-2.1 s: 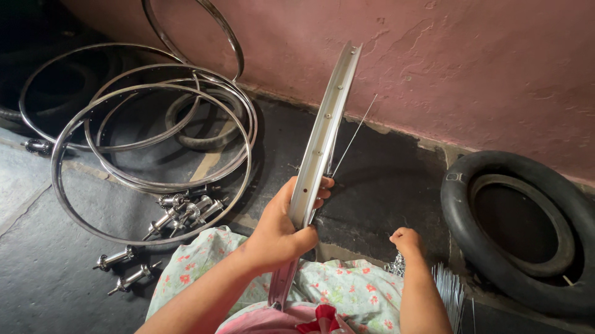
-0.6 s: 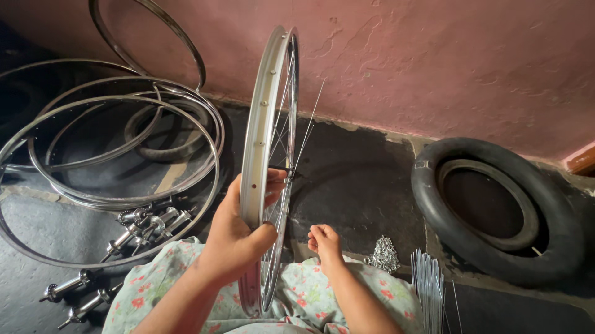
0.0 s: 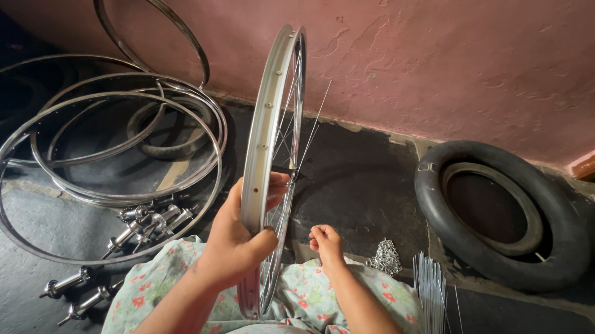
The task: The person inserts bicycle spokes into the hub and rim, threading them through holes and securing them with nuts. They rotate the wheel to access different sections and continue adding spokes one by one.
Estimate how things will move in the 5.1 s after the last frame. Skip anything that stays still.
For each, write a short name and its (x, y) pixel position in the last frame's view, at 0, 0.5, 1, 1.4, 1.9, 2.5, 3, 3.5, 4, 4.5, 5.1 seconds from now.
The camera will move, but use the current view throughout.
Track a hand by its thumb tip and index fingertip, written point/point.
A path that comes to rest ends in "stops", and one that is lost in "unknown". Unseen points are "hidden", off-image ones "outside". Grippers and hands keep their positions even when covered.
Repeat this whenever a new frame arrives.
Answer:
silver spoked bicycle wheel: (271, 172) (281, 169) (306, 173) (310, 182) (297, 188) (286, 192) (286, 191) (286, 191) (288, 191) (291, 189) (288, 193)
small silver spoke nut: hidden hidden hidden hidden hidden hidden hidden hidden hidden (314, 247) (300, 240)
left hand: (268, 232)/(275, 178) (292, 223)/(297, 182) (307, 205)/(321, 201) (313, 226)/(319, 229) (303, 237)/(310, 234) (300, 234)/(307, 233) (301, 236)/(307, 237) (296, 236)/(303, 230) (296, 240)/(304, 235) (299, 238)/(303, 242) (300, 241)/(306, 240)
right hand: (314, 229)/(312, 231) (325, 240)/(321, 238) (305, 311)/(305, 306) outside (373, 285)/(380, 279) (303, 247)/(295, 231) (297, 252)/(292, 241) (299, 260)/(296, 245) (301, 251)/(303, 237) (323, 246)/(324, 238) (304, 250)/(303, 241)

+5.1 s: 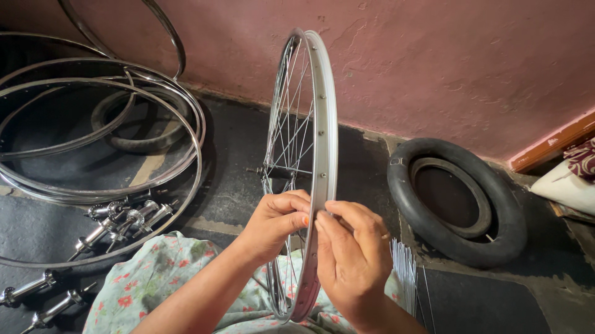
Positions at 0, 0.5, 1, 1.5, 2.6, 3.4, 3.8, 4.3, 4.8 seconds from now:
silver spoked bicycle wheel: (300, 173) (300, 172) (299, 172) (298, 171) (293, 171) (291, 172) (290, 173) (291, 171) (239, 153)
left hand: (309, 219)/(314, 219) (307, 213)/(314, 211) (306, 216)/(313, 214) (304, 215)/(311, 212) (300, 213)/(307, 213) (299, 208)/(309, 214) (296, 211)/(302, 207) (285, 210)/(304, 188) (190, 218)/(197, 159)
right hand: (322, 222)/(324, 212) (322, 221)/(319, 207) (319, 222)/(318, 209) (316, 222)/(317, 214) (307, 283)/(338, 280) (301, 297)/(320, 296) (300, 296)/(316, 294) (293, 292)/(306, 286) (297, 195)/(302, 180)

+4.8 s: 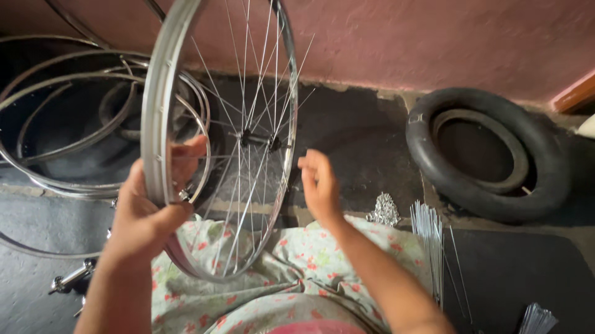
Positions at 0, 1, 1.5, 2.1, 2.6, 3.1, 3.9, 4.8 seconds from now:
silver spoked bicycle wheel: (228, 135) (263, 140) (266, 143) (273, 126) (268, 123) (260, 127) (263, 114) (305, 155)
thin steel spoke: (305, 58) (261, 109) (273, 121) (268, 126) (266, 134) hidden hidden hidden
left hand: (187, 209)/(183, 147) (233, 232)/(242, 184) (231, 237)/(244, 187) (250, 247)/(242, 212) (263, 181)/(275, 138) (246, 205)/(252, 159) (254, 207)/(263, 163) (311, 214)/(332, 195)
right hand: (304, 169)/(308, 153) (271, 150)/(252, 125) (284, 131)/(287, 128) (282, 127)/(279, 122) (284, 143)/(277, 133) (385, 187)/(386, 182) (389, 182)/(387, 181) (299, 300)/(299, 291)

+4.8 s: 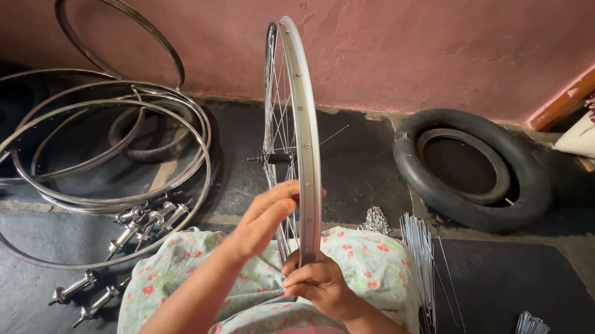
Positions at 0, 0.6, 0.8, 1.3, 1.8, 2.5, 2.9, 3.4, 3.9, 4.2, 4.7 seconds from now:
silver spoked bicycle wheel: (292, 158) (282, 157) (274, 157) (274, 157) (270, 157) (265, 157) (263, 157) (262, 156) (269, 155) stops
small silver spoke nut: hidden hidden hidden (323, 204) (297, 179) (292, 185) (289, 196) (293, 204) hidden hidden hidden
left hand: (295, 205)/(314, 191) (293, 195)/(297, 202) (289, 195)/(293, 196) (294, 191)/(300, 188) (294, 191)/(300, 184) (291, 192)/(294, 188) (287, 197)/(295, 187) (289, 199)/(296, 199) (289, 202)/(297, 199) (293, 197)/(303, 204) (290, 198)/(296, 211)
right hand: (288, 294)/(288, 285) (287, 306)/(287, 295) (293, 300)/(291, 290) (333, 207)/(332, 198) (301, 198)/(298, 179) (302, 198)/(296, 183) (296, 211)/(291, 196) (299, 214)/(294, 206) (323, 234)/(334, 213) (325, 264)/(335, 231) (306, 271)/(323, 255)

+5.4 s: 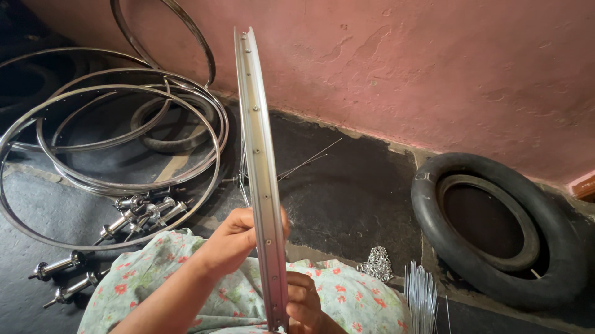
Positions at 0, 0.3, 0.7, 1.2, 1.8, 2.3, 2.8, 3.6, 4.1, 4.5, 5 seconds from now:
silver spoked bicycle wheel: (261, 178) (263, 178) (261, 178) (234, 168) (215, 156) (214, 159) (226, 161) (232, 162) (200, 172) (205, 171) (217, 153)
thin steel spoke: hidden hidden hidden (303, 163) (315, 180) (231, 168) (227, 138) (224, 151) (198, 184) hidden hidden
left hand: (265, 230)/(275, 245) (270, 236)/(273, 241) (267, 232)/(272, 243) (245, 259)/(225, 194) (149, 228)/(170, 168) (156, 233)/(175, 171) (169, 245)/(190, 193) (185, 280)/(182, 241) (191, 223)/(176, 159) (183, 245)/(199, 195) (173, 228)/(189, 178)
right hand: (264, 320)/(290, 302) (269, 319)/(290, 302) (275, 325)/(288, 303) (234, 321)/(244, 278) (302, 176)/(301, 181) (257, 175)/(261, 156) (242, 169)/(225, 142) (246, 153)/(241, 146) (214, 183)/(208, 179) (329, 193)/(331, 184) (374, 266)/(387, 260)

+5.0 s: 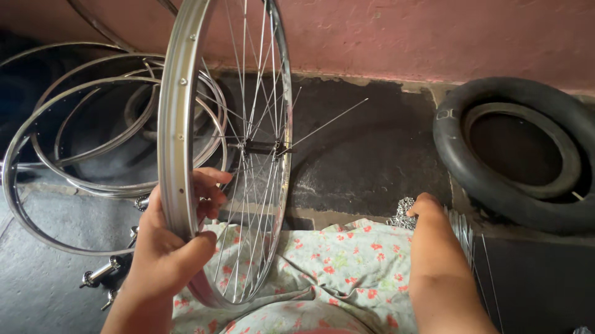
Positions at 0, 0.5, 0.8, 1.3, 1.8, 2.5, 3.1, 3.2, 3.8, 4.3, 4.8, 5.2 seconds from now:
silver spoked bicycle wheel: (231, 147) (232, 144) (236, 150) (274, 167) (284, 167) (267, 172) (264, 177) (264, 177) (262, 178) (260, 176) (259, 177) (253, 177)
small silver spoke nut: hidden hidden hidden hidden hidden (361, 259) (301, 234) (300, 232) (302, 230) (303, 225) (299, 235) (297, 230)
left hand: (206, 236)/(208, 181) (217, 242)/(215, 192) (238, 237)/(242, 191) (327, 244)/(311, 211) (310, 204)/(324, 202) (295, 221)/(306, 220) (303, 215)/(310, 208) (303, 217)/(310, 210) (301, 220)/(306, 219) (302, 217)/(306, 213) (299, 222)/(310, 208) (293, 223)/(305, 210)
right hand: (406, 216)/(418, 207) (415, 200)/(418, 195) (387, 172)/(388, 166) (306, 321)/(302, 318) (310, 315)/(308, 310) (370, 265)/(365, 260) (311, 240)/(304, 232) (309, 241)/(301, 234) (309, 238)/(303, 234) (305, 231)/(303, 229) (306, 248)/(298, 241) (306, 254)/(296, 237)

